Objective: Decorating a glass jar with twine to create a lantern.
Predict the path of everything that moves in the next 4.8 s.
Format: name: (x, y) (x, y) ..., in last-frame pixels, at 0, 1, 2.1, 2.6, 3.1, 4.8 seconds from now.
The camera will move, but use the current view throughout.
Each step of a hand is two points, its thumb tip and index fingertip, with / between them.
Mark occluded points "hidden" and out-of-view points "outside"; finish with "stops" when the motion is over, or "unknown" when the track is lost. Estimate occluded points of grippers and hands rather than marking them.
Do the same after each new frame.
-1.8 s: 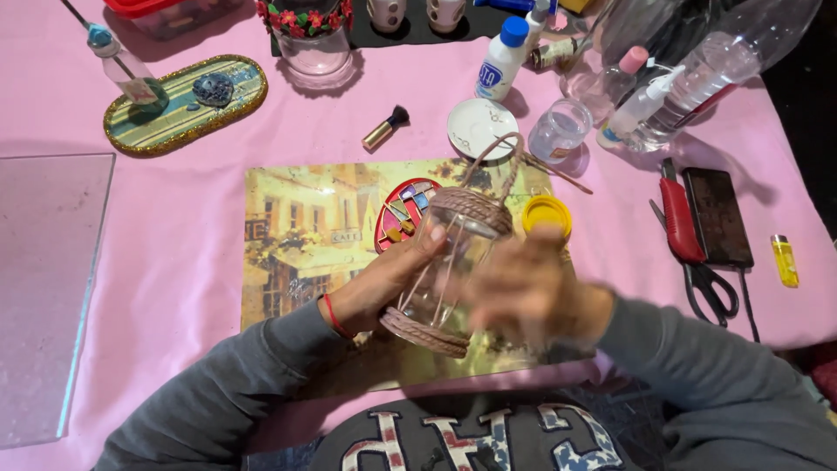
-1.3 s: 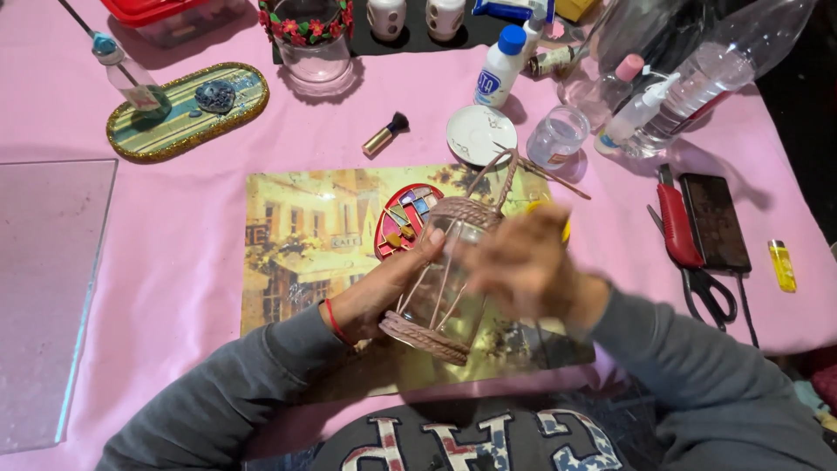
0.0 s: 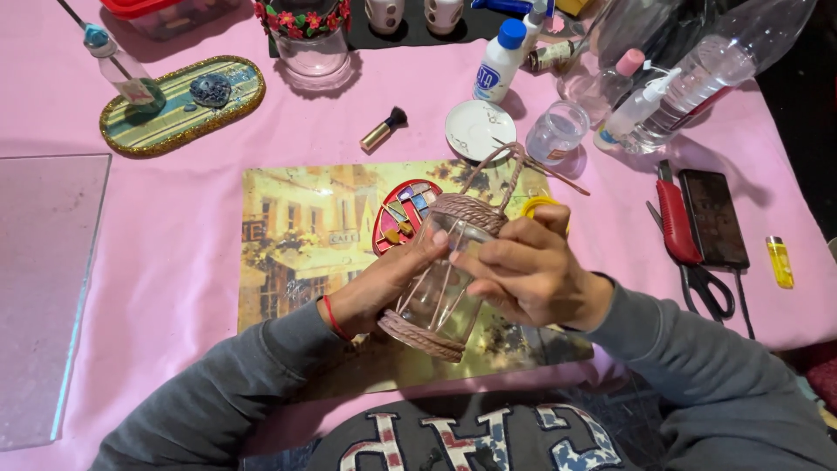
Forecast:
twine-wrapped glass jar lantern: (443, 277) (442, 270) (446, 265) (443, 267) (437, 257) (437, 263)
left hand: (449, 223)/(455, 243) (441, 220)/(453, 250) (427, 214)/(465, 250) (413, 211)/(472, 256) (409, 204)/(455, 242) (406, 209)/(473, 253)
right hand: (472, 287)/(453, 256) (452, 340)/(437, 325) (514, 280)/(493, 277) (509, 275)/(477, 265) (486, 328)/(463, 293) (497, 262)/(474, 234)

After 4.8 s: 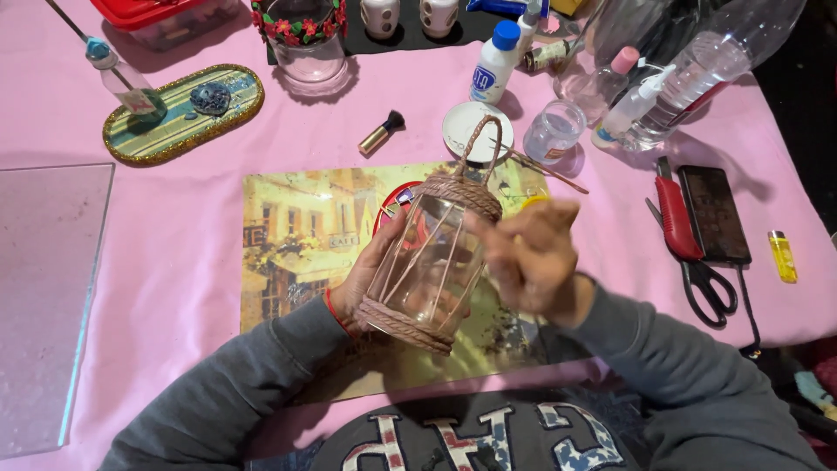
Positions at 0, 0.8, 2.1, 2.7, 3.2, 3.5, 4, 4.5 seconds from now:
twine-wrapped glass jar lantern: (432, 264) (434, 265) (431, 262) (429, 256) (420, 230) (443, 238) (438, 243) (437, 253)
left hand: (399, 211)/(467, 253) (404, 213)/(470, 251) (391, 209)/(471, 249) (395, 211)/(461, 242) (362, 209)/(441, 214) (404, 212)/(439, 210) (401, 235)/(453, 220) (405, 220)/(464, 228)
right hand: (491, 262)/(467, 234) (495, 298)/(495, 230) (494, 272)/(478, 206) (476, 298)/(448, 240) (444, 344)/(509, 222) (438, 317)/(533, 236) (437, 332)/(504, 263) (477, 368)/(455, 257)

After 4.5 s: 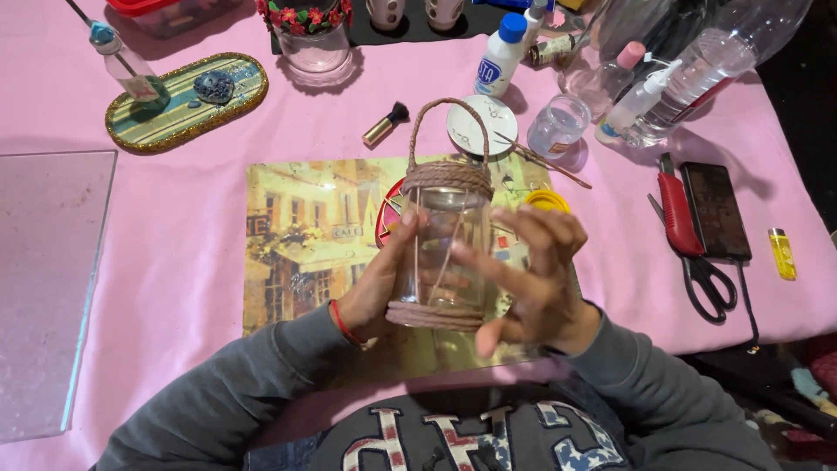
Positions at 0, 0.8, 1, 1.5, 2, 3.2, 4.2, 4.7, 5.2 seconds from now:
twine-wrapped glass jar lantern: (441, 247) (425, 228) (377, 183) (405, 209) (418, 218) (437, 255) (436, 247) (441, 256) (453, 282)
left hand: (410, 214)/(468, 224) (386, 182)/(451, 196) (329, 163)/(391, 161) (369, 184)/(414, 184) (388, 188)/(430, 190) (417, 221)/(455, 223) (412, 214)/(457, 227) (425, 229)/(465, 235) (448, 257)/(471, 241)
right hand: (480, 364)/(459, 251) (527, 260)/(501, 189) (466, 260)/(466, 237) (456, 265)/(456, 263) (460, 256)/(468, 257) (474, 317)/(452, 254) (477, 340)/(443, 262) (489, 380)/(441, 296) (542, 321)/(502, 234)

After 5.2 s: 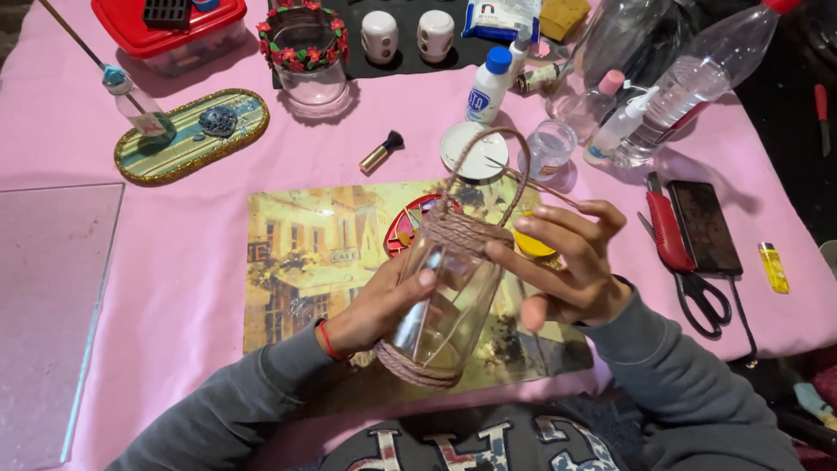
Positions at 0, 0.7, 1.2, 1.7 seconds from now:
twine-wrapped glass jar lantern: (443, 298) (450, 299) (441, 286) (442, 267)
left hand: (436, 275)/(460, 258) (452, 289)/(460, 253) (461, 297)/(433, 242) (470, 306)/(418, 220)
right hand: (527, 334)/(487, 251) (510, 348)/(470, 252) (496, 335)/(465, 242) (486, 334)/(474, 246)

